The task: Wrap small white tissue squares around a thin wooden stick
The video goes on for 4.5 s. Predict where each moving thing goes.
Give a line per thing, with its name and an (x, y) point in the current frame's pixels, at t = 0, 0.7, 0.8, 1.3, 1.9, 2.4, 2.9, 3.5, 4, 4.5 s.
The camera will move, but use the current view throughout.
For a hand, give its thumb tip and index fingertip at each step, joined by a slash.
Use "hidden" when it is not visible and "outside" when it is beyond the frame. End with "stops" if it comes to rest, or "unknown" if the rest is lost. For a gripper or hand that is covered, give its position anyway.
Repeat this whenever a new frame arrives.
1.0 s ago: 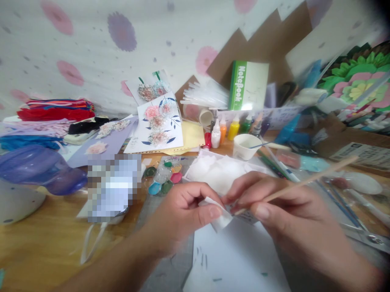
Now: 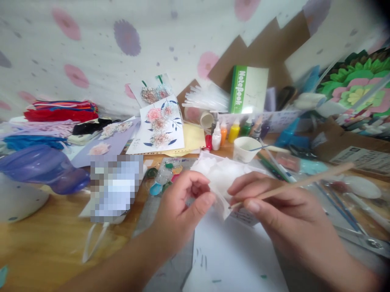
thin wooden stick: (292, 187) (302, 169) (290, 166) (305, 190) (300, 202) (301, 204) (308, 199) (311, 187) (326, 175) (290, 189)
small white tissue square: (221, 203) (204, 191) (196, 193) (213, 205) (215, 208) (216, 210) (219, 205) (219, 200) (214, 196) (215, 200)
left hand: (213, 195)/(209, 191) (198, 182)/(195, 196) (194, 184)/(186, 201) (215, 204)/(207, 205) (221, 207)/(203, 199) (223, 211)/(204, 201) (219, 203)/(208, 206) (213, 195)/(212, 206) (204, 187)/(201, 192) (210, 190)/(209, 187)
right hand: (243, 203)/(238, 208) (251, 175)/(245, 184) (247, 173)/(243, 178) (245, 195)/(238, 198) (239, 209)/(232, 206) (234, 208)/(229, 210) (238, 203)/(233, 203) (248, 188)/(242, 187) (257, 174)/(252, 176) (240, 197)/(236, 202)

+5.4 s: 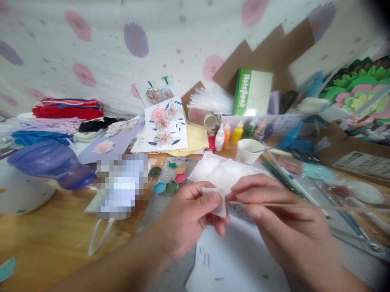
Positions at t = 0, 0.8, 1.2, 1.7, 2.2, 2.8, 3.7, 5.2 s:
thin wooden stick: (308, 207) (310, 212) (310, 212) (310, 214) (305, 159) (350, 242) outside (264, 169)
small white tissue square: (218, 201) (222, 203) (222, 197) (225, 196) hidden hidden hidden hidden
small white tissue square: hidden hidden hidden hidden (295, 226) (296, 232) hidden (214, 192)
left hand: (224, 191)/(221, 209) (229, 200)/(225, 210) (221, 197)/(206, 204) (219, 194)/(220, 203) (200, 174)/(205, 177) (207, 180)/(212, 180) (212, 188)/(219, 190) (222, 193)/(217, 182)
right hand: (243, 206)/(239, 203) (242, 203)/(234, 201) (244, 201)/(237, 198) (242, 198)/(234, 193) (261, 165)/(258, 169) (310, 235)/(302, 236) outside (230, 180)/(227, 179)

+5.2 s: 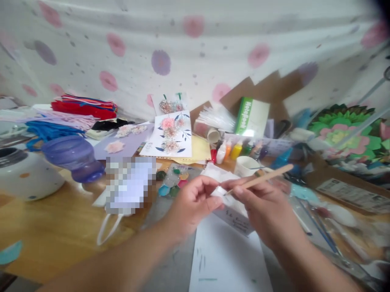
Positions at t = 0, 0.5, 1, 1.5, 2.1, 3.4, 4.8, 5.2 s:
thin wooden stick: (259, 180) (274, 193) (278, 195) (285, 204) (284, 204) (284, 218) (275, 179) (290, 200)
small white tissue square: (219, 195) (219, 195) (217, 197) (218, 198) (217, 198) (217, 195) (203, 193) (221, 202)
left hand: (225, 197)/(220, 188) (218, 194)/(219, 199) (224, 196)/(221, 206) (224, 194)/(222, 207) (224, 195)/(222, 207) (225, 198)/(219, 203) (205, 190)/(199, 203) (222, 198)/(215, 197)
right hand: (232, 187)/(230, 186) (239, 200)/(238, 199) (244, 200)/(241, 198) (242, 206)/(241, 200) (240, 205)/(236, 203) (236, 208)/(232, 207) (246, 181)/(244, 185) (249, 196)/(244, 195)

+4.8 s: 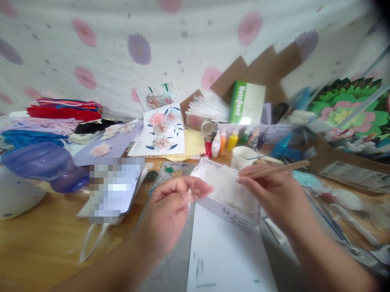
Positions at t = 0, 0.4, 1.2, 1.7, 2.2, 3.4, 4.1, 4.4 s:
thin wooden stick: (274, 171) (294, 199) (287, 211) (289, 219) (285, 220) (280, 224) (279, 226) (281, 228)
small white tissue square: (191, 197) (213, 205) (217, 220) (214, 219) (215, 219) (215, 219) (213, 222) (214, 222)
left hand: (193, 193)/(187, 209) (214, 200)/(207, 199) (223, 211)/(214, 210) (219, 208)/(214, 211) (221, 209)/(215, 212) (219, 206)/(215, 209) (220, 208)/(213, 214) (220, 207)/(214, 213)
right hand: (242, 176)/(240, 180) (244, 196)/(238, 197) (237, 212)/(233, 205) (237, 214)/(232, 215) (236, 218)/(230, 217) (233, 219)/(224, 215) stops

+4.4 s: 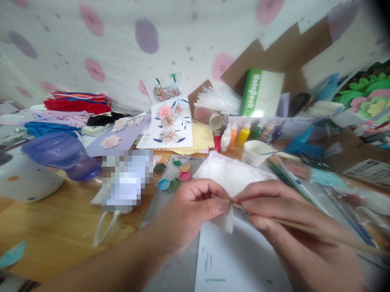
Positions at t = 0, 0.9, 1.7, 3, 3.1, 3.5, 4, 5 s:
thin wooden stick: (311, 231) (311, 228) (315, 238) (314, 168) (312, 168) (326, 205) (314, 167) (361, 260)
small white tissue square: (226, 218) (227, 216) (227, 209) (208, 172) (209, 174) (223, 185) (215, 177) hidden
left hand: (233, 203)/(225, 208) (231, 199)/(227, 204) (225, 200)/(215, 214) (203, 176)/(203, 186) (204, 177)/(204, 187) (220, 188)/(220, 198) (209, 178)/(209, 188) (214, 184)/(218, 184)
right hand: (248, 217)/(238, 213) (248, 216)/(238, 211) (245, 215)/(235, 214) (264, 172)/(259, 177) (265, 172)/(261, 176) (243, 200)/(238, 200) (261, 171)/(256, 175) (303, 236)/(298, 238)

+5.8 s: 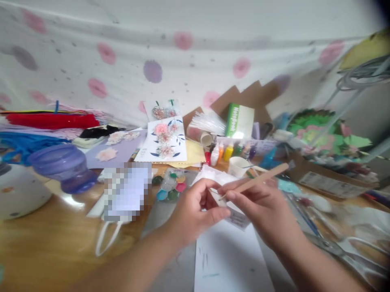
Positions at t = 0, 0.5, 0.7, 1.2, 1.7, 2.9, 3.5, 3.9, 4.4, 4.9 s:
thin wooden stick: (255, 182) (262, 178) (265, 178) (262, 181) (259, 180) (258, 178) (264, 186) (261, 185) (259, 179) (260, 179)
small white tissue square: (218, 197) (217, 186) (218, 185) (218, 190) (217, 193) (213, 216) (220, 189) (220, 190) (222, 196) (226, 198)
left hand: (233, 212)/(222, 192) (216, 187)/(214, 194) (216, 185)/(214, 194) (219, 188)/(216, 189) (219, 186)/(217, 191) (232, 227)/(229, 213) (214, 187)/(212, 187) (213, 188)/(214, 191) (215, 189)/(216, 199) (221, 191)/(220, 203)
right hand: (226, 193)/(224, 193) (237, 189)/(235, 188) (238, 188)/(236, 188) (231, 190)/(231, 192) (231, 190)/(230, 191) (241, 185)/(239, 185) (230, 189)/(227, 191) (228, 190)/(226, 193) (237, 188)/(235, 188) (233, 192)/(233, 191)

